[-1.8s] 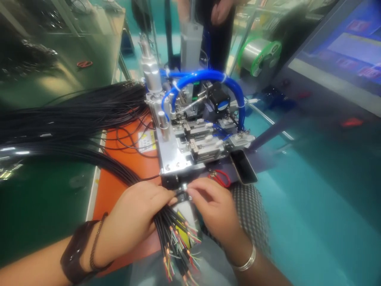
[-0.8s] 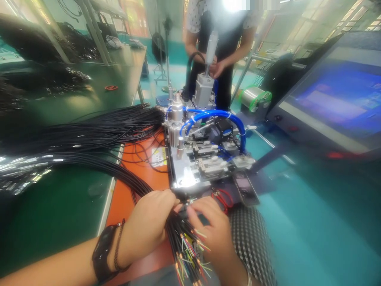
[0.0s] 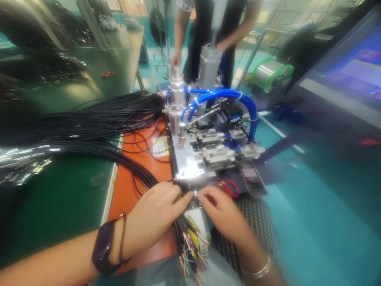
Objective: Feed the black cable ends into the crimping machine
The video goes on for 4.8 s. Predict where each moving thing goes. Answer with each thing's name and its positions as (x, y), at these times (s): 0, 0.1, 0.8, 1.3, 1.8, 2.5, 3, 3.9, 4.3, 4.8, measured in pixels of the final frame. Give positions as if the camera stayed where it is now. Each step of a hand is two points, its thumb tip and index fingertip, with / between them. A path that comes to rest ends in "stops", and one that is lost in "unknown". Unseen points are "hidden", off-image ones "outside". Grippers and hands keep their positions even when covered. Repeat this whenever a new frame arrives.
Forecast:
bundle of black cables with stripped colored ends: (125, 160) (126, 161) (128, 161) (127, 163) (125, 164) (114, 164) (113, 164) (112, 162) (113, 160) (119, 160)
left hand: (181, 205)/(193, 195) (180, 205)/(194, 195) (177, 203)/(196, 194) (179, 205)/(196, 196) (175, 210)/(178, 209) (170, 211)/(174, 210) (182, 205)/(190, 197) (179, 200)/(180, 204) (182, 200)/(188, 193) (182, 205)/(192, 195)
right hand: (199, 196)/(198, 203) (200, 196)/(199, 202) (201, 190)/(199, 191) (199, 190)/(196, 189) (199, 190)/(200, 195) (199, 238)/(185, 239) (193, 200)/(190, 197) (198, 194)/(194, 196) (195, 191)/(191, 193) (200, 193)/(198, 200)

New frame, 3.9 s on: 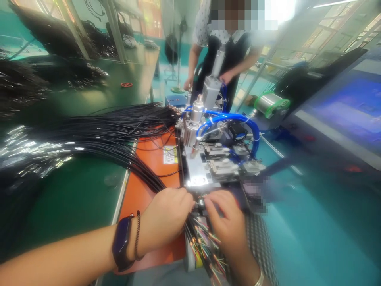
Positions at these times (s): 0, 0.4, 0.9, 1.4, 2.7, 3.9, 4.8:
bundle of black cables with stripped colored ends: (132, 164) (133, 162) (139, 162) (139, 163) (144, 165) (135, 167) (138, 166)
left hand: (188, 205)/(188, 209) (191, 206)/(196, 199) (190, 211)/(199, 202) (189, 211)/(198, 205) (184, 211)/(202, 204) (177, 220)/(183, 217) (190, 213)/(198, 207)
right hand: (206, 201)/(202, 202) (203, 198)/(199, 200) (206, 201)/(204, 208) (205, 202)/(205, 208) (209, 200)/(208, 202) (208, 200)/(208, 197) (203, 212)/(201, 211)

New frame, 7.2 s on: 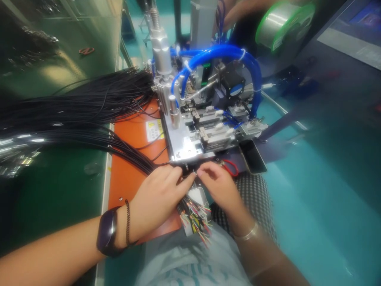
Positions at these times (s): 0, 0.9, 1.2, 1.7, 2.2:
bundle of black cables with stripped colored ends: (118, 146) (112, 148) (110, 149) (103, 146) (106, 148)
left hand: (178, 185)/(194, 175) (175, 193)/(178, 192) (168, 199)/(176, 188) (167, 185)/(173, 181) (165, 188)/(173, 183)
right hand: (199, 172)/(199, 175) (197, 171)/(199, 174) (200, 175)/(197, 178) (191, 202)/(178, 198) (191, 194)/(180, 190)

